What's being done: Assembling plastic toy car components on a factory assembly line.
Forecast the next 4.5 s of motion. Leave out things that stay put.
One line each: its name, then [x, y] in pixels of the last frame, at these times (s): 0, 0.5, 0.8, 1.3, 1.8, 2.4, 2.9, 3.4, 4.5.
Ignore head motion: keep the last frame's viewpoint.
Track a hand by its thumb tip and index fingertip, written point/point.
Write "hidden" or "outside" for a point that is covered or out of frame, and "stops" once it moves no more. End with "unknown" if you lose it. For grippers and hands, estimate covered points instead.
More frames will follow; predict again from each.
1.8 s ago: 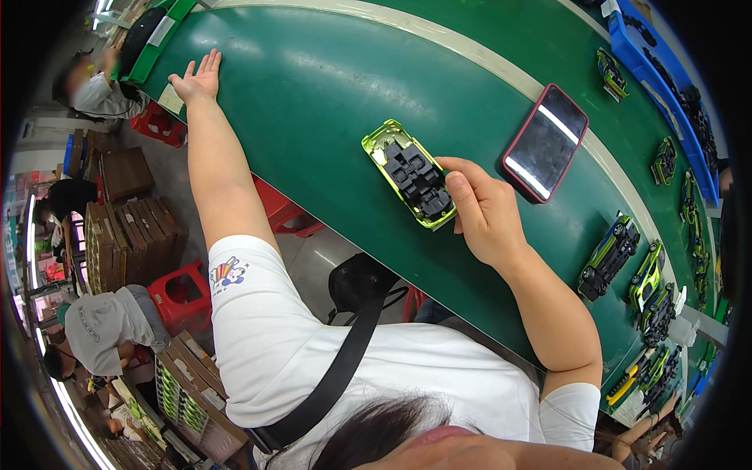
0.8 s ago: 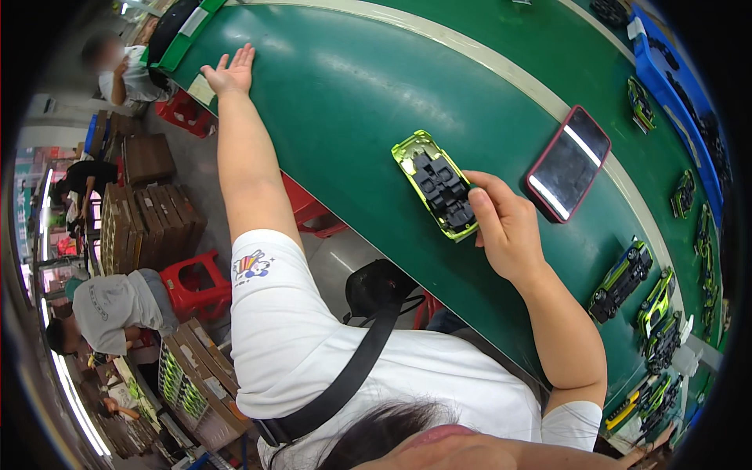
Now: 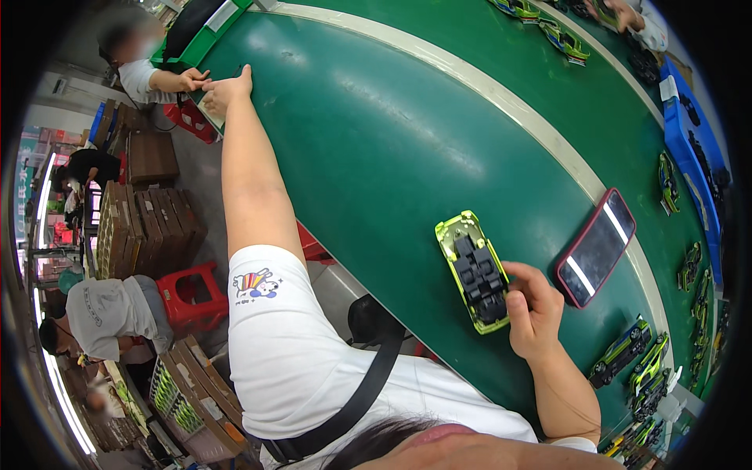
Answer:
lime green toy car body with black interior: [475, 271] [468, 263] [467, 252] [545, 379] [557, 386] [543, 364] [540, 415] [540, 424] [541, 436]
small black plastic part: hidden [247, 77] [297, 83] [527, 335] [559, 405] [587, 389] [592, 400] [575, 396] [578, 401]
left hand: [239, 71]/[200, 91] [239, 80]/[234, 85] [287, 85]/[290, 87] [516, 337]/[529, 320] [550, 405]/[558, 394] [552, 368]/[533, 342] [550, 415]/[561, 372] [547, 423]/[566, 381] [543, 432]/[574, 395]
right hand: [501, 289]/[502, 267] [480, 271]/[490, 262] [470, 264]/[490, 239] [536, 382]/[560, 366] [559, 414]/[563, 402] [585, 397]/[591, 390] [590, 404]/[597, 401] [576, 400]/[581, 400] [577, 404]/[584, 403]

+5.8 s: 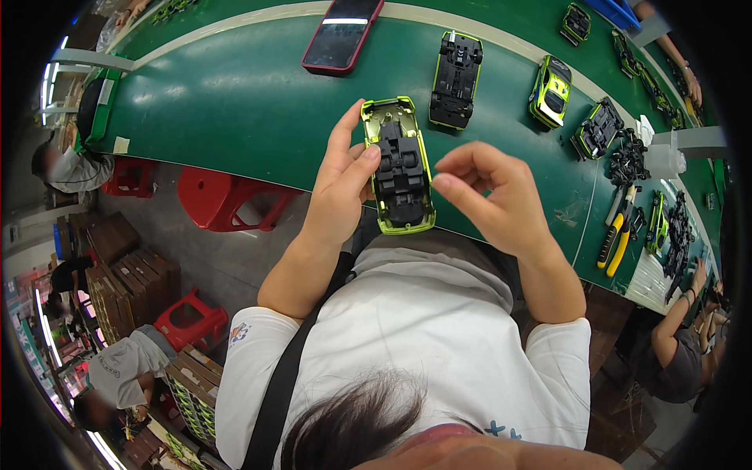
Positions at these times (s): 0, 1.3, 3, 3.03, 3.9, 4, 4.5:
lime green toy car body with black interior: [397, 166] [566, 35] [700, 132] stops
left hand: [370, 144]/[363, 105] [422, 38]/[426, 34] [394, 40]/[400, 37] [393, 40]/[399, 37] [382, 32]/[386, 31] stops
right hand: [437, 181]/[444, 172] [589, 32]/[580, 37] unknown

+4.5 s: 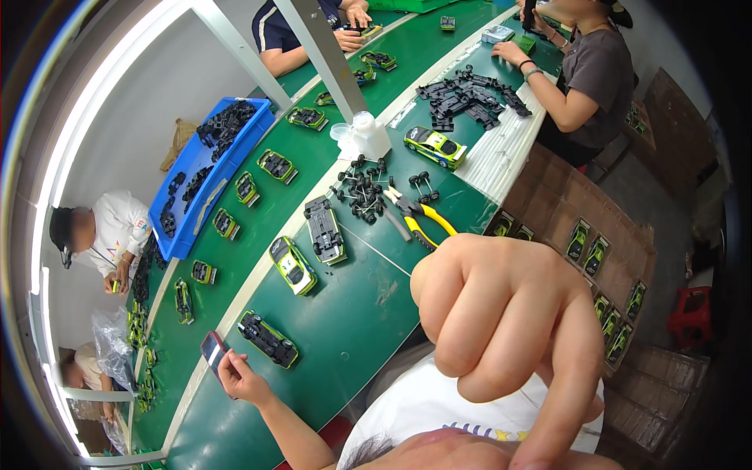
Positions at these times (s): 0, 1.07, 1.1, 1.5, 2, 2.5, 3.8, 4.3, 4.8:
right hand: [622, 395]/[514, 447] [596, 413]/[487, 446] [601, 411]/[486, 447] [542, 453]/[460, 457] [341, 426]/[322, 416] [289, 399]/[265, 394] [293, 401]/[282, 403] [268, 404]/[262, 403] [293, 410]/[290, 392]

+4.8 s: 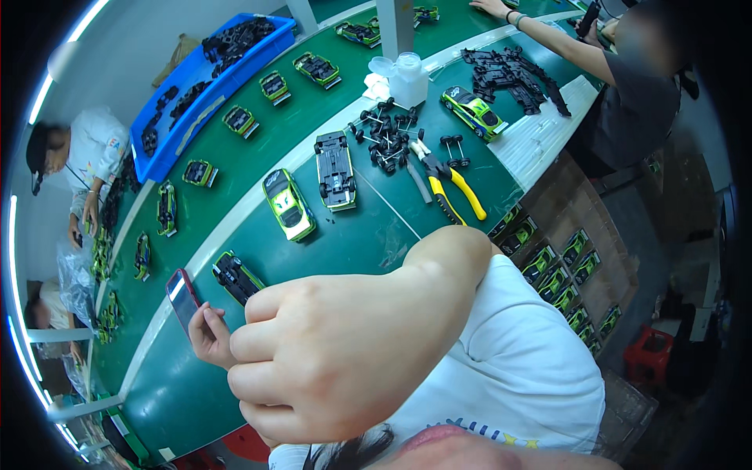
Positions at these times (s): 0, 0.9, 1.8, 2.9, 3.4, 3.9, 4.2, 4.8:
right hand: [296, 405]/[294, 383] [299, 364]/[263, 347] [287, 354]/[267, 330] outside outside outside [422, 445]/[422, 468] [384, 317]/[350, 316]

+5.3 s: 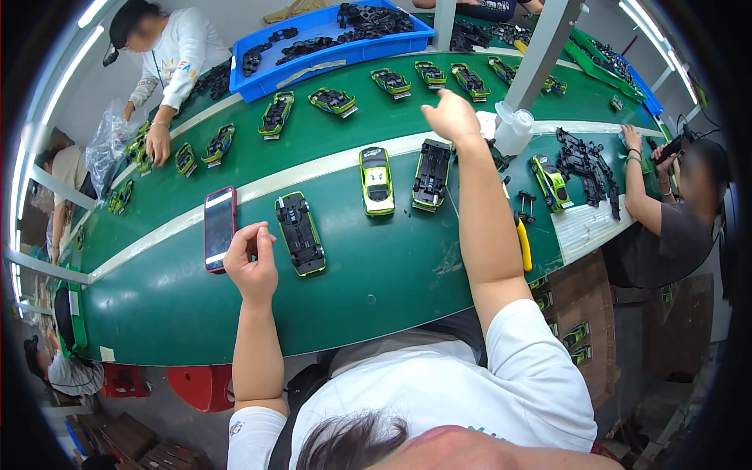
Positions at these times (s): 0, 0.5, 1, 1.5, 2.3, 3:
left hand: [261, 229]/[263, 225] [268, 228]/[269, 225] [269, 227]/[270, 223] [271, 227]/[272, 222] [238, 233]/[239, 227] [222, 222]/[204, 218]
right hand: [423, 109]/[437, 98] [468, 189]/[438, 139] [456, 421]/[419, 443] [455, 394]/[430, 403] [453, 388]/[454, 382] [559, 313]/[549, 230]

